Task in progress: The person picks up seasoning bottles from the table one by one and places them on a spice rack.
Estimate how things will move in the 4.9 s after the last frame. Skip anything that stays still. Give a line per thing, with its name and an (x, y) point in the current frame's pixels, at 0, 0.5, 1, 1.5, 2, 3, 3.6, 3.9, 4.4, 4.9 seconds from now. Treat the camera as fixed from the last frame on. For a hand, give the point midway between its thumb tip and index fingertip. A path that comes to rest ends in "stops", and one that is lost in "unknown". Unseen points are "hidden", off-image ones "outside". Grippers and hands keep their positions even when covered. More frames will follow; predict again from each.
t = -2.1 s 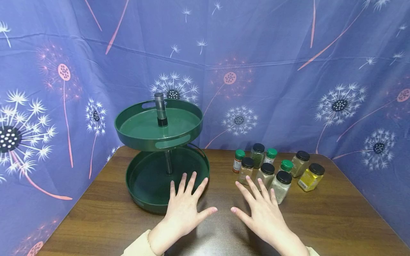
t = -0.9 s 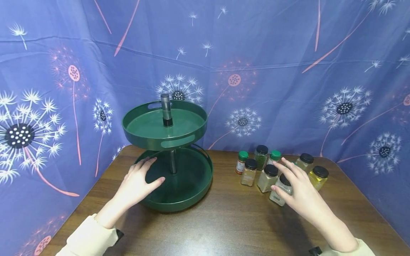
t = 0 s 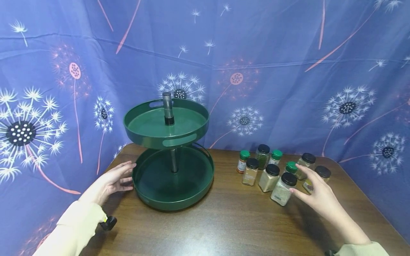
black-lidded jar of white seasoning: (283, 189) (283, 189) (283, 189) (284, 188) (283, 189) (283, 188) (290, 183) (292, 180) (289, 172) (283, 169)
right hand: (299, 179) (296, 180) (293, 184) (290, 186) (290, 188) (291, 186) (299, 181) (301, 177) (297, 170) (292, 165)

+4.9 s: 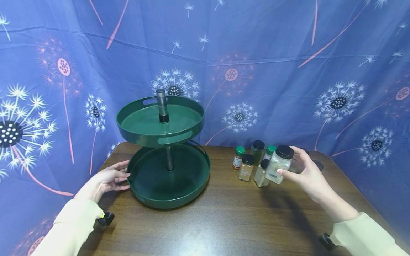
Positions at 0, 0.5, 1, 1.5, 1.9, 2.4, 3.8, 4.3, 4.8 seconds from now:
black-lidded jar of white seasoning: (279, 164) (267, 160) (249, 153) (231, 149) (219, 147) (206, 147) (193, 152) stops
right hand: (287, 160) (275, 155) (257, 149) (237, 144) (225, 141) (212, 142) (196, 147) stops

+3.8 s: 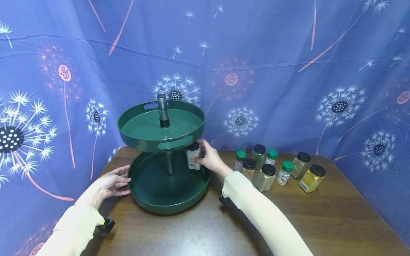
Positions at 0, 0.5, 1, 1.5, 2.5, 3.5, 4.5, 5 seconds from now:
right hand: (197, 151) (197, 151) (198, 150) (202, 148) (222, 145) (259, 154) (272, 169) (273, 172)

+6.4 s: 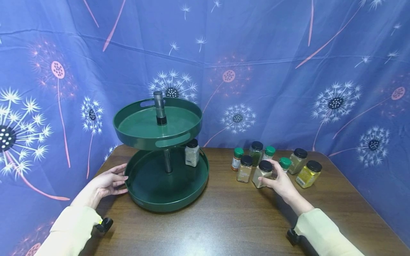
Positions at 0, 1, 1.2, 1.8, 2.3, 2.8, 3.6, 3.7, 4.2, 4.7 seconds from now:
black-lidded jar of beige seasoning: (262, 174) (265, 169) (267, 166) (265, 158) (263, 153) (257, 148) (237, 144) (235, 145) (222, 149) (206, 156)
right hand: (267, 170) (270, 165) (271, 162) (270, 152) (268, 147) (262, 141) (242, 138) (239, 139) (226, 143) (209, 150)

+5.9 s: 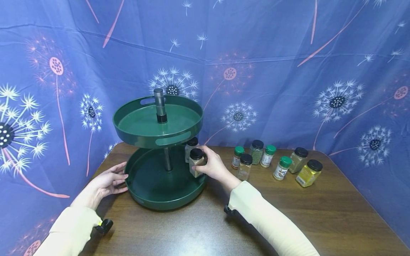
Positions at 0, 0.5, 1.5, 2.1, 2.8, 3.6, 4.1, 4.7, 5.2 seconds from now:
right hand: (197, 158) (198, 160) (206, 156) (229, 149) (250, 151) (253, 161) (252, 162) (250, 165) (250, 165)

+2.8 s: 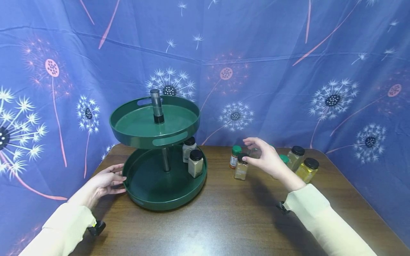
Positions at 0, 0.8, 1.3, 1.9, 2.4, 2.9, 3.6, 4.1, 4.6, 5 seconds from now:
black-lidded jar of brown seasoning: (242, 168) (242, 168) (242, 168) (239, 165) (240, 165) (240, 166) (241, 167) (241, 164) (239, 159) (234, 155)
right hand: (247, 150) (250, 160) (249, 161) (248, 164) (247, 164) (247, 164) (248, 163) (249, 161) (247, 155) (243, 151)

